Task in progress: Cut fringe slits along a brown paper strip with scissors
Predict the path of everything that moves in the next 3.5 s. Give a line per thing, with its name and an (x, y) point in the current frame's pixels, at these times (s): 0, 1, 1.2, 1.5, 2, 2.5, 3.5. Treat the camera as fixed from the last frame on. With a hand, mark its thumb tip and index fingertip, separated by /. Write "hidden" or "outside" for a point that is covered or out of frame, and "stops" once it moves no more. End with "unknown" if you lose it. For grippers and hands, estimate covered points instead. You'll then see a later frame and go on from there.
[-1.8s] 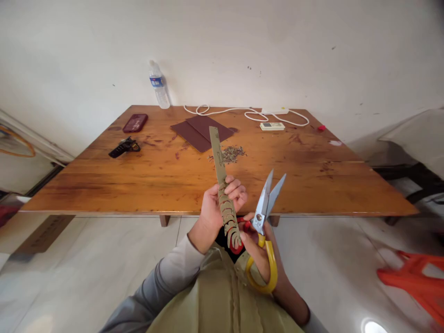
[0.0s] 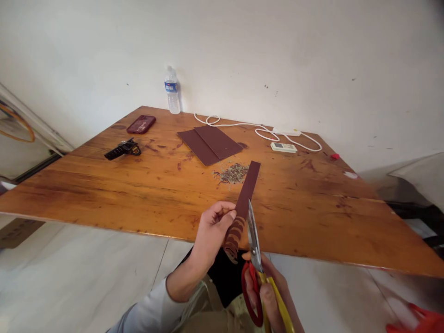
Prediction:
fringed brown paper strip: (243, 205) (242, 210) (237, 207) (233, 207) (226, 209) (217, 206) (223, 204)
scissors with red and yellow handles: (257, 267) (257, 270) (259, 267) (261, 266) (271, 266) (273, 270) (259, 271)
left hand: (241, 211)/(238, 213) (244, 218)/(238, 215) (240, 217)/(234, 215) (239, 217)/(230, 216) (229, 212)/(220, 213) (224, 210)/(217, 209) (224, 207)/(211, 217)
right hand: (258, 281)/(243, 260) (248, 270)/(241, 258) (250, 267)/(247, 250) (252, 266)/(249, 249) (264, 261)/(259, 250) (269, 267)/(259, 256) (255, 269)/(244, 257)

